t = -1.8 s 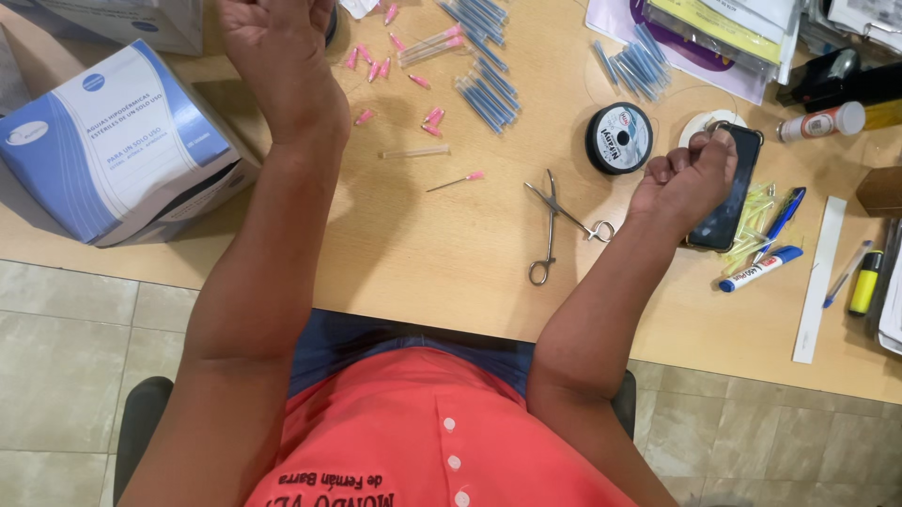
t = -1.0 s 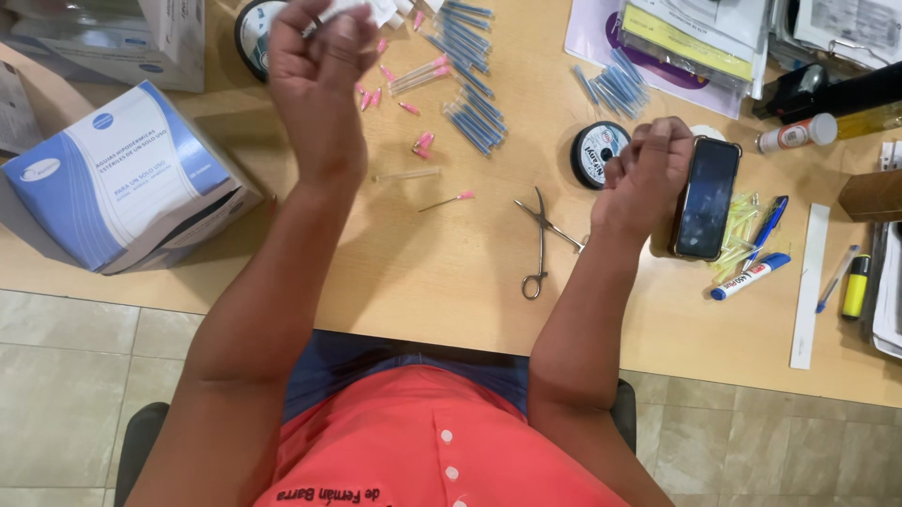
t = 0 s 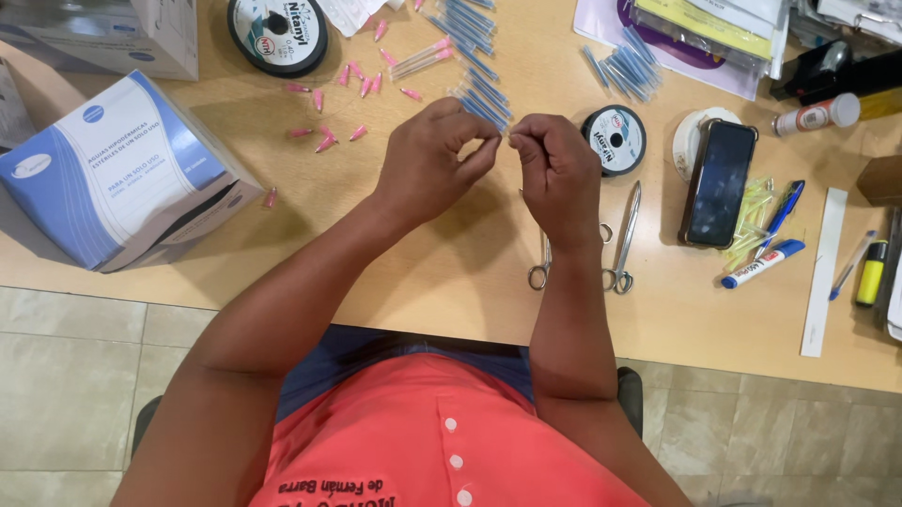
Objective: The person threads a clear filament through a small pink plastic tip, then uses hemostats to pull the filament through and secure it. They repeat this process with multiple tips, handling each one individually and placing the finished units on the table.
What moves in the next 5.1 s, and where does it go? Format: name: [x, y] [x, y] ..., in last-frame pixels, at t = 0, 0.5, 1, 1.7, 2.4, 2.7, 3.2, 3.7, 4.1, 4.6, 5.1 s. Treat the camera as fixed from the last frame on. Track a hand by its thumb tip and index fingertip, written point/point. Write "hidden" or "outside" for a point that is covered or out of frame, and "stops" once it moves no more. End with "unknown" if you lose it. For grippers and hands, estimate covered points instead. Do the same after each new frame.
steel scissors: [624, 246] [635, 232] [630, 242] [574, 261] [593, 235] [633, 259] [630, 247] stops
needle with pink plastic tip: [456, 188] [456, 188] [456, 188] [456, 188] [456, 188] [456, 188] [456, 188] hidden hidden hidden [472, 116]
clear filament: [505, 134] [526, 154] [546, 173] [534, 177] [480, 225] [459, 163] [500, 191] [482, 230] [513, 211] [549, 190] [512, 206]
left hand: [500, 141]/[497, 139] [479, 115]/[480, 126] [524, 182]/[520, 185] [522, 179]/[518, 179] [524, 154]/[523, 157] [469, 85]/[472, 93] [500, 126]/[498, 130] [508, 160]/[503, 169] [468, 198]/[467, 179] [459, 191]/[470, 179] [463, 90]/[458, 98]
right hand: [518, 129]/[518, 133] [636, 258]/[642, 239] [621, 287]/[640, 273] [556, 303]/[563, 285] [554, 270]/[571, 265] [613, 290]/[630, 288] [619, 251]/[629, 251] [521, 151]/[520, 153] [692, 127]/[695, 123] [624, 121]/[628, 120] [518, 146]/[528, 147]

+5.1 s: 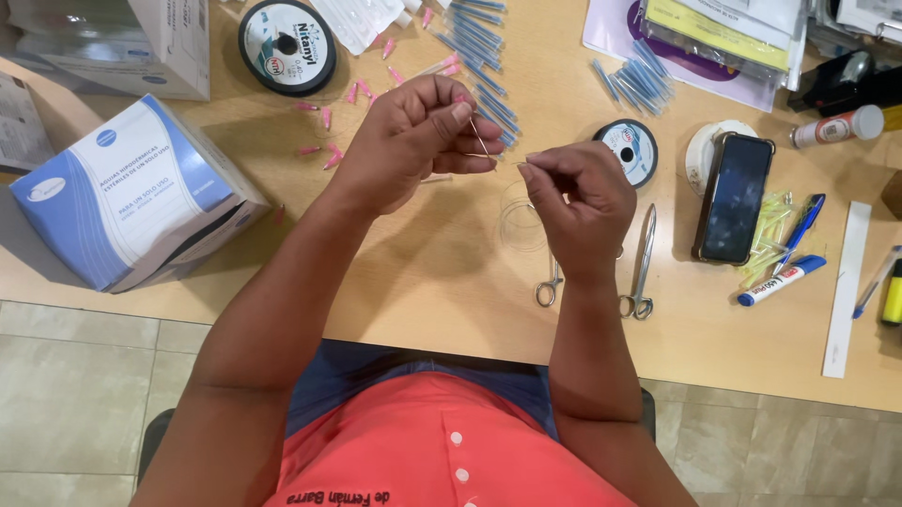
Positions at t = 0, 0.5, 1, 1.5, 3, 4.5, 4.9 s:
needle with pink plastic tip: [478, 134] [461, 111] [471, 121] [472, 123] [450, 100] [470, 120] [452, 97]
clear filament: [519, 223] [502, 214] [497, 211] [494, 212] [472, 182] [487, 194] [478, 184]
left hand: [470, 108]/[465, 115] [460, 99]/[450, 104] [464, 100]/[454, 104] [463, 98]/[453, 102] [437, 74]/[434, 85] [455, 92]/[451, 102] [437, 72]/[438, 76]
right hand: [525, 162]/[535, 163] [527, 171]/[531, 189] [518, 172]/[517, 188] [525, 171]/[522, 185] [502, 171]/[512, 169] [502, 165]/[509, 166] [500, 166]/[504, 167]

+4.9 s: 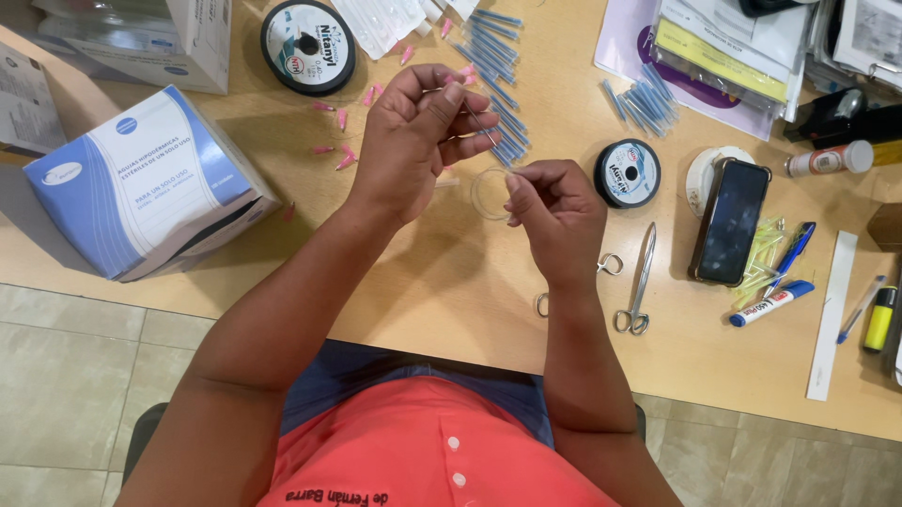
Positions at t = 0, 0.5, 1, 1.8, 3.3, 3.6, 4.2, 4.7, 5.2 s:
needle with pink plastic tip: [471, 108] [479, 126] [519, 176] [509, 207] stops
clear filament: [489, 194] [472, 199] [471, 238] [556, 164] [567, 157] [545, 157] [554, 154] [539, 166] [546, 166]
left hand: [458, 83]/[458, 87] [479, 112]/[489, 83] [522, 178]/[538, 152] [520, 188]/[534, 170] [524, 193]/[534, 177] [524, 191]/[534, 176] [524, 194]/[534, 178] stops
right hand: [513, 178]/[516, 179] [517, 178]/[529, 152] [529, 164]/[557, 142] [693, 153]/[689, 154] [643, 138]/[641, 149] [573, 153]/[578, 140] [615, 136]/[626, 129] [557, 157]/[559, 152] [557, 159]/[559, 161]

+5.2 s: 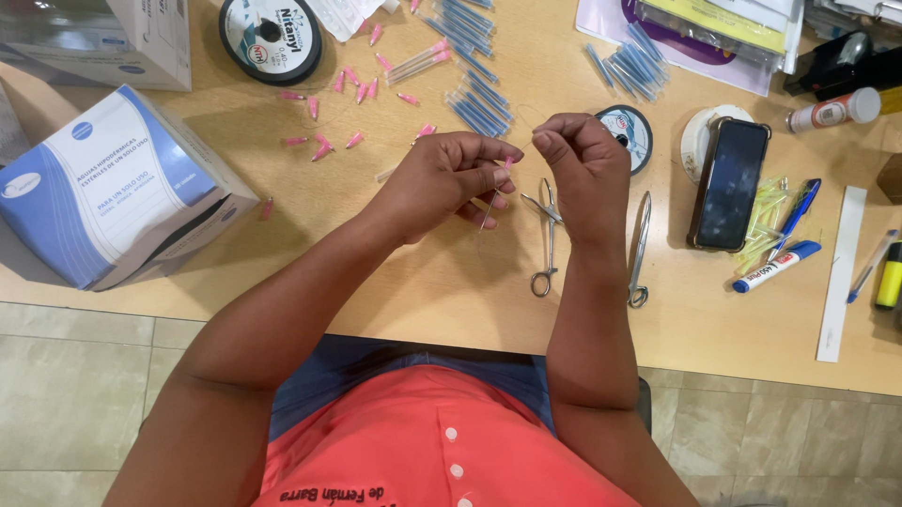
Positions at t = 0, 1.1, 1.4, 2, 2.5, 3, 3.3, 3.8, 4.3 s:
needle with pink plastic tip: [495, 190] [503, 188] [503, 188] [501, 194] [501, 196] [502, 196] [501, 185] [473, 118] [452, 60]
clear filament: [527, 138] [549, 122] [551, 123] [549, 123] [552, 122] [556, 119] hidden hidden hidden
left hand: [506, 174]/[518, 156] [511, 181]/[516, 161] [511, 181]/[518, 163] [511, 185]/[515, 164] [512, 186]/[514, 165] [512, 186]/[514, 167] [509, 170]/[508, 153] [458, 106]/[449, 99] [410, 63]/[395, 59]
right hand: [538, 130]/[540, 132] [564, 118]/[567, 123] [569, 120]/[570, 123] [565, 116]/[566, 121] [569, 119]/[570, 123] [574, 113]/[575, 117] [549, 124]/[565, 84] [544, 223]/[530, 213] [561, 260]/[571, 238]

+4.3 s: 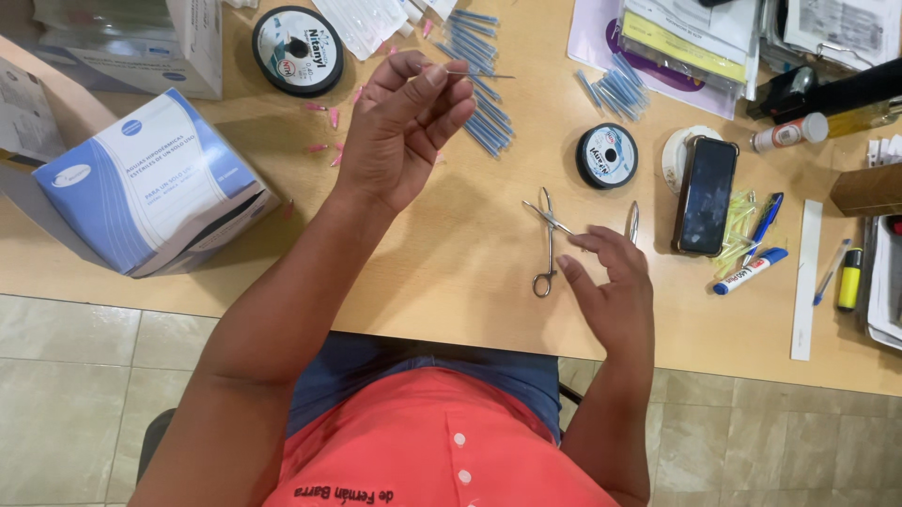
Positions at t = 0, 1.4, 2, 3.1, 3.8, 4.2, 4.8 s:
steel hemostat: [550, 224] [538, 257] [520, 209] [506, 163] [502, 168] stops
needle with pink plastic tip: [476, 75] [526, 136] [518, 124] [519, 124] [518, 128] stops
left hand: [440, 76]/[426, 73] [500, 132]/[483, 123] [493, 126]/[473, 120] [492, 128]/[494, 123] [493, 130]/[494, 131] [494, 131]/[496, 131] [479, 128]/[488, 134]
right hand: [564, 260]/[571, 240] [548, 297]/[560, 269] [470, 267]/[484, 244] [467, 219]/[488, 215] [467, 220]/[486, 220] [467, 218]/[485, 222] [463, 215]/[479, 225]

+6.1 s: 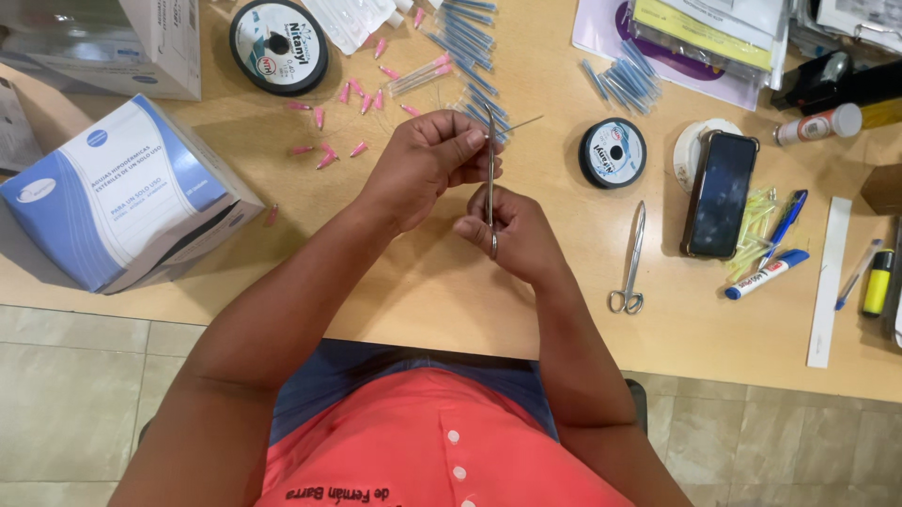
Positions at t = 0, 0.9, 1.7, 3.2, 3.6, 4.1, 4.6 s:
steel hemostat: [490, 180] [516, 228] stops
needle with pink plastic tip: [513, 128] [525, 140] [587, 125] [469, 187] [460, 178] stops
clear filament: [389, 115] [382, 126] [502, 140] [494, 148] hidden hidden hidden
left hand: [482, 132]/[487, 136] [488, 144]/[496, 147] [484, 135]/[488, 140] [478, 131]/[481, 139] [457, 105]/[458, 120] [496, 173]/[490, 180] [368, 43]/[378, 59]
right hand: [456, 221]/[471, 223] [537, 268]/[550, 211] [563, 135]/[556, 137] [505, 143]/[508, 144] [528, 149]/[531, 146] [511, 149]/[490, 142] [726, 155]/[720, 123]

